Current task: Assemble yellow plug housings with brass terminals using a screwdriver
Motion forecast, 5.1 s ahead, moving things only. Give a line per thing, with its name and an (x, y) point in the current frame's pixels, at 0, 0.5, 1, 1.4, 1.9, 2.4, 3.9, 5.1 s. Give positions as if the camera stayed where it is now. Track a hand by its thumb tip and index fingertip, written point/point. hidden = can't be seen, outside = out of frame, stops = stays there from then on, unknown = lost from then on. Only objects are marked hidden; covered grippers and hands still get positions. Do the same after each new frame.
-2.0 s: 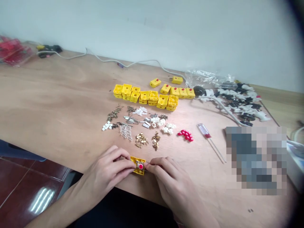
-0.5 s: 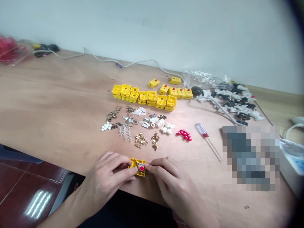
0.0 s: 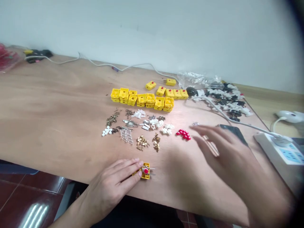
screwdriver with purple and red handle: (205, 137) (203, 127) (175, 101) (176, 102) (180, 101) (165, 158) (180, 180) (156, 177)
left hand: (133, 178)/(144, 173) (133, 180)/(145, 176) (133, 180)/(144, 176) (133, 179)/(144, 176) (136, 180)/(145, 173) (138, 168)/(137, 153) (143, 173)/(141, 169) (140, 176)/(144, 175)
right hand: (195, 140)/(187, 131) (201, 126)/(191, 118) (177, 103)/(180, 92) (177, 106)/(181, 96) (180, 105)/(186, 95) (177, 164)/(198, 155) (189, 186)/(233, 194) (164, 184)/(170, 184)

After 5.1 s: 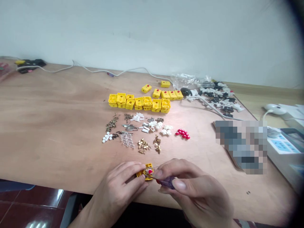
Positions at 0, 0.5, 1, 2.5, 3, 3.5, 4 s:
screwdriver with purple and red handle: (163, 181) (162, 188) (168, 202) (167, 187) (170, 181) (164, 183) (164, 192)
right hand: (170, 186)/(176, 187) (165, 203)/(175, 204) (176, 217)/(175, 220) (167, 195)/(184, 205) (170, 190)/(189, 192) (166, 191)/(173, 194) (169, 193)/(168, 204)

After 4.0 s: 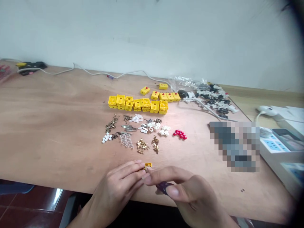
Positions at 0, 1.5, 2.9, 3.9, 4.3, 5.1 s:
screwdriver with purple and red handle: (161, 187) (158, 177) (157, 179) (171, 104) (175, 124) (169, 167)
left hand: (144, 180)/(149, 174) (145, 180)/(150, 173) (143, 180)/(148, 172) (142, 179)/(150, 174) (137, 170)/(138, 156) (132, 168)/(136, 171)
right hand: (166, 189)/(164, 197) (160, 181)/(166, 182) (155, 181)/(148, 185) (168, 107)/(180, 99) (173, 130)/(194, 117) (169, 169)/(201, 164)

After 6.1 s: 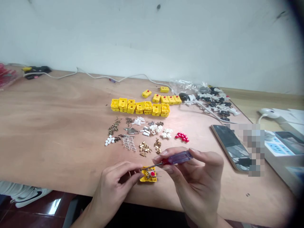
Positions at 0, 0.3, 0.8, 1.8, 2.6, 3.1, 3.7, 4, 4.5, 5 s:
yellow plug housing with red button: (148, 175) (148, 175) (148, 174) (150, 173) (150, 172) (165, 170) stops
screwdriver with purple and red handle: (170, 160) (166, 169) (162, 176) (162, 165) (162, 170) (185, 164) (176, 161) (182, 160) (182, 162) (182, 163)
left hand: (141, 173)/(144, 170) (142, 173)/(143, 176) (144, 175)/(146, 174) (145, 175)/(150, 171) (172, 207)/(157, 174) (190, 212)/(171, 168) (184, 207)/(172, 166) (181, 207)/(173, 168) (188, 209)/(171, 167) (185, 207)/(171, 167)
right hand: (170, 165)/(193, 154) (165, 174)/(189, 166) (163, 180)/(177, 175) (165, 170)/(171, 164) (161, 173)/(167, 170) (180, 167)/(192, 160) (179, 168)/(186, 158) (179, 163)/(196, 157) (177, 166)/(195, 162) (178, 167)/(192, 164)

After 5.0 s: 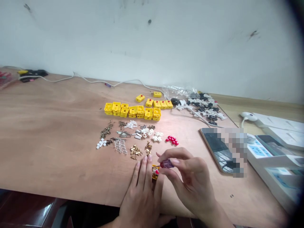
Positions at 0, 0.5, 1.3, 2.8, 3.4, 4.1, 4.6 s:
yellow plug housing with red button: (155, 172) (155, 172) (155, 172) (152, 171) (152, 171) (151, 173) (151, 177)
screwdriver with purple and red handle: (165, 164) (164, 161) (166, 163) (182, 156) (185, 154) stops
yellow plug cover: hidden hidden hidden hidden (118, 107) (156, 171) (156, 176)
left hand: (172, 209)/(160, 169) (172, 209)/(160, 169) (174, 210)/(160, 169) (122, 117)/(123, 112) (124, 116)/(124, 115) (150, 173)/(156, 164) (152, 179)/(153, 164)
right hand: (164, 169)/(172, 164) (165, 167)/(170, 160) (165, 168)/(175, 164) (187, 162)/(173, 157) (189, 162)/(179, 155) (160, 176)/(157, 169) (165, 182)/(149, 172)

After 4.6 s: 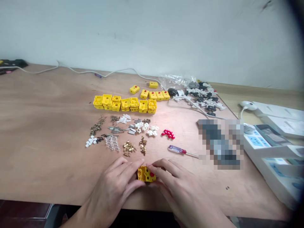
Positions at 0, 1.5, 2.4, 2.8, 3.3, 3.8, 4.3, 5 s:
yellow plug housing with red button: (144, 175) (143, 175) (145, 175) (147, 175) (145, 176) (136, 175) (139, 176) (144, 176)
screwdriver with purple and red handle: (181, 151) (181, 151) (186, 148) (144, 106) (140, 106) (149, 149) (154, 171) (165, 165)
yellow plug cover: (149, 174) (148, 174) (146, 175) (146, 174) (144, 174) (140, 176) (141, 178) (145, 175)
left hand: (144, 180)/(146, 162) (142, 183)/(147, 167) (139, 185)/(149, 176) (139, 184)/(148, 175) (136, 182)/(147, 175) (129, 168)/(131, 159) (133, 178)/(137, 173) (141, 186)/(149, 176)
right hand: (159, 178)/(143, 170) (157, 176)/(145, 173) (191, 153)/(180, 143) (141, 113)/(139, 92) (137, 112)/(135, 96) (149, 156)/(148, 133) (156, 177)/(161, 160) (164, 173)/(168, 154)

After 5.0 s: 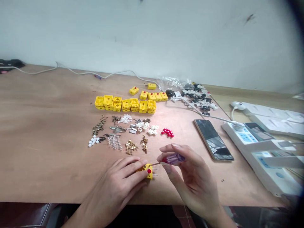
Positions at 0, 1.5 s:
screwdriver with purple and red handle: (169, 160) (157, 152)
right hand: (168, 167)/(172, 148) (156, 158)/(163, 148)

